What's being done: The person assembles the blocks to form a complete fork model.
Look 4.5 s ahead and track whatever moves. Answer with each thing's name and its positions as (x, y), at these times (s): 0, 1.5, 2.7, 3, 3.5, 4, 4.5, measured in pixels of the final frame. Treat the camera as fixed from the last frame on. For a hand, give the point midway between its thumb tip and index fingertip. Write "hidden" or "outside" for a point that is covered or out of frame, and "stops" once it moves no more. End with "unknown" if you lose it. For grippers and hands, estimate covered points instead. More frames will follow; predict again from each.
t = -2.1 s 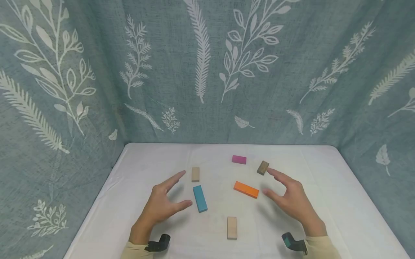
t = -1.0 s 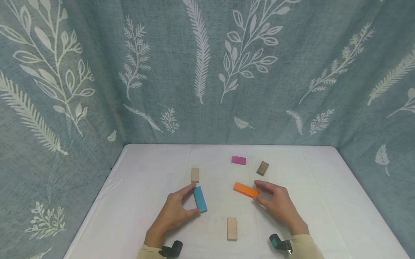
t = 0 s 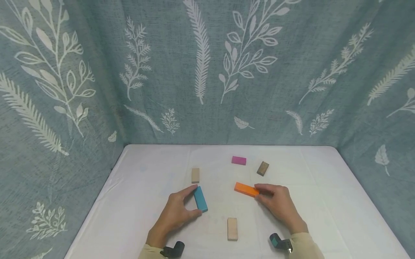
long blue block: (200, 199) (223, 202) (226, 204) stops
long orange block: (247, 190) (231, 180) (227, 186) stops
left hand: (192, 197) (216, 197) (218, 204) stops
right hand: (246, 189) (231, 179) (226, 184) stops

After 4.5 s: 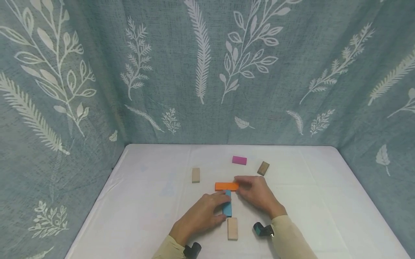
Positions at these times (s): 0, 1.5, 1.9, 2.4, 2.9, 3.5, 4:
left hand: (220, 204) (219, 191) stops
right hand: (227, 183) (231, 228) (227, 230) (224, 231) (222, 236) (220, 234) (220, 231)

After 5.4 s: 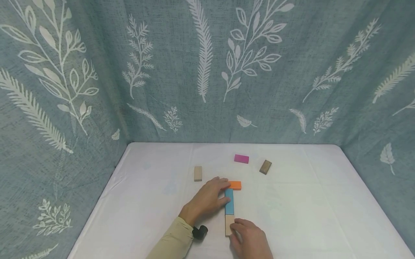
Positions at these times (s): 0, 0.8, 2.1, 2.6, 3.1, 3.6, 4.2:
left hand: (221, 190) (221, 190) (221, 199) (223, 210) stops
right hand: (221, 229) (221, 228) (247, 185) (258, 169) (260, 164) stops

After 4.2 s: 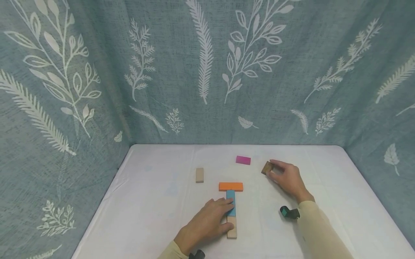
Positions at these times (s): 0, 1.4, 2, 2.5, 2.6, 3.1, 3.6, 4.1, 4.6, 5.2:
dark brown wooden block: (267, 168) (261, 163) (248, 167) (244, 174) (244, 175) stops
right hand: (260, 166) (254, 162) (241, 165) (237, 173) (236, 173) (236, 175) (235, 175) (235, 175) (239, 166) (240, 158)

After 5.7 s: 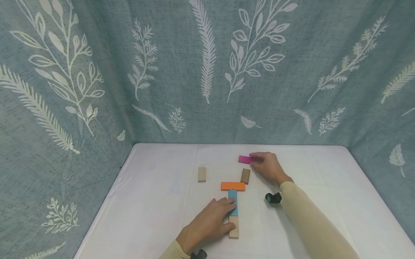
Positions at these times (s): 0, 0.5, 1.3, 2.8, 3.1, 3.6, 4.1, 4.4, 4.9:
magenta block: (246, 160) (246, 160) (240, 160) (233, 162) (233, 169) (234, 172) stops
right hand: (241, 159) (242, 157) (232, 159) (224, 161) (224, 167) (224, 172) (225, 169) (223, 170) (222, 172)

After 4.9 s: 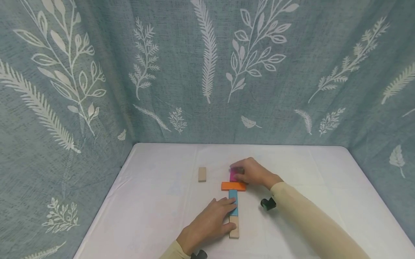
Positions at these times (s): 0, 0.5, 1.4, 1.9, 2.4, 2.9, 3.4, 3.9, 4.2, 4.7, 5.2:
left hand: (227, 214) (228, 214) (228, 213) (222, 202) (199, 176) (195, 169) (194, 169) (193, 170) (194, 171) (194, 172) (193, 167)
right hand: (223, 172) (222, 173) (221, 173) (224, 173) (229, 196) (227, 204) stops

